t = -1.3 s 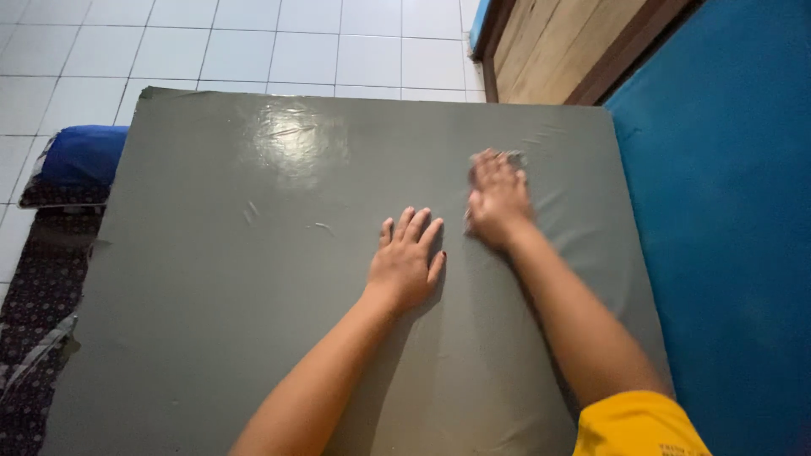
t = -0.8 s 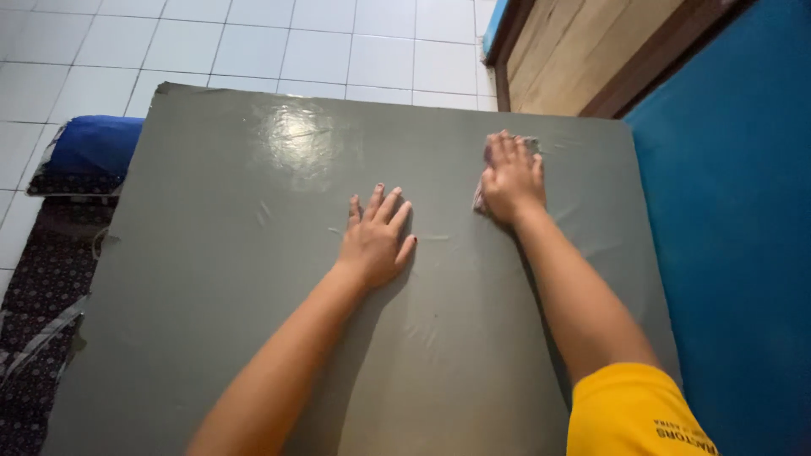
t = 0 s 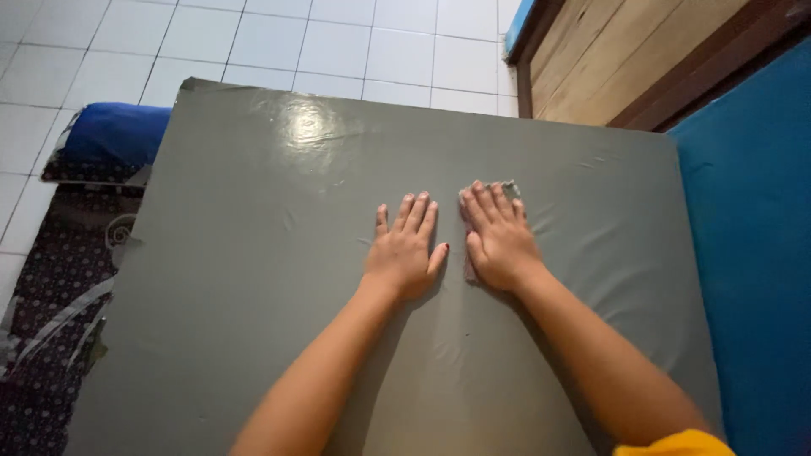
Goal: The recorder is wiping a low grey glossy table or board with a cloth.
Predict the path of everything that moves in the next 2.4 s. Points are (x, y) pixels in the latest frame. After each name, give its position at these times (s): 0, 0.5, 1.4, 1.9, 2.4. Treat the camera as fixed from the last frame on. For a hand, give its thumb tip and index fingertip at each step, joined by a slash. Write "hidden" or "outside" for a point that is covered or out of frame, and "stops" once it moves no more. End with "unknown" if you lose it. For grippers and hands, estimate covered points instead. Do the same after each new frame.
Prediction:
small greyish-pink wiping cloth: (489, 225) (495, 157) (473, 183) (455, 221) (431, 146)
left hand: (442, 246)/(429, 202) (443, 250)/(431, 206) (446, 236)/(431, 194) (383, 241)/(370, 205) (340, 255)/(315, 216)
right hand: (473, 236)/(470, 191) (475, 155)/(485, 117) (450, 185)/(457, 145) (440, 229)/(438, 186) (413, 150)/(415, 108)

